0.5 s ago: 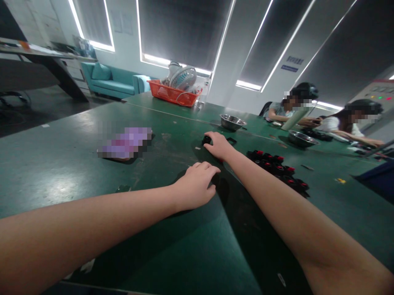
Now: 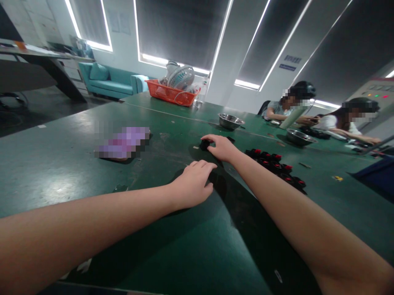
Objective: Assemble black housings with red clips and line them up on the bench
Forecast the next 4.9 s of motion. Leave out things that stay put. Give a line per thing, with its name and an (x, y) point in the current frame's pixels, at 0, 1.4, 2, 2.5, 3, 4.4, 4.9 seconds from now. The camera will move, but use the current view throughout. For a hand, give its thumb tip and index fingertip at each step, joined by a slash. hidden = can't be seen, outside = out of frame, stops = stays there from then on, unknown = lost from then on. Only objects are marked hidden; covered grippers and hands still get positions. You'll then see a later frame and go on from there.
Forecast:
black plastic housing block: (206, 144) (217, 167) (214, 164) (219, 157) (217, 163) (217, 165) (215, 166)
left hand: (210, 182)/(216, 167) (208, 176)/(208, 153) (209, 171)/(208, 152) (209, 167)/(213, 144) (213, 169)/(215, 155) (210, 168)/(221, 155) (213, 168)/(220, 155)
right hand: (210, 147)/(199, 140) (216, 172)/(210, 149) (221, 171)/(213, 148) (219, 166)/(222, 149) (217, 172)/(221, 149) (218, 171)/(218, 161) (220, 172)/(213, 162)

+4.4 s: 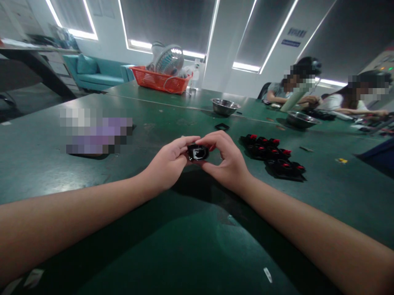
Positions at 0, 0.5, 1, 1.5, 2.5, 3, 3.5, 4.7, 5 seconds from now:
black plastic housing block: (198, 152) (195, 154) (198, 158) (200, 160) (197, 161) stops
black rectangular plastic frame: (222, 127) (222, 127) (222, 127) (222, 127) (219, 125) (218, 127) (218, 129) (221, 140) (223, 139)
left hand: (191, 157)/(203, 141) (193, 156)/(203, 141) (187, 161)/(193, 142) (187, 165)/(192, 144) (185, 165)/(192, 146) (184, 165)/(194, 148) stops
right hand: (201, 160)/(196, 148) (202, 161)/(191, 149) (197, 165)/(196, 156) (197, 168)/(196, 159) (215, 133)/(214, 126) unknown

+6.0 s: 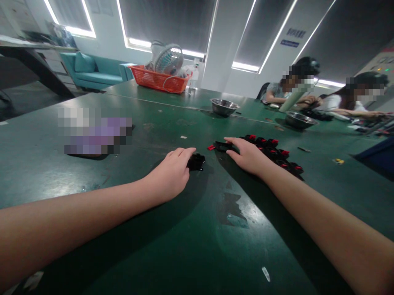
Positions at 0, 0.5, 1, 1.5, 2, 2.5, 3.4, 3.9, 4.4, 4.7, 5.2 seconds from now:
black rectangular plastic frame: (223, 147) (223, 152) (220, 154) (216, 156) (213, 156) (211, 149) (207, 152) stops
left hand: (186, 167)/(195, 150) (186, 167)/(195, 150) (186, 167)/(195, 151) (187, 166)/(195, 151) (186, 167)/(195, 151) (190, 166)/(192, 145) (196, 161)/(198, 136) (192, 160)/(201, 139) stops
right hand: (227, 150)/(223, 139) (227, 155)/(225, 146) (223, 159)/(222, 147) (219, 161)/(216, 150) (215, 165)/(210, 149) (217, 157)/(212, 136) (217, 162)/(208, 137) (217, 162)/(208, 137) stops

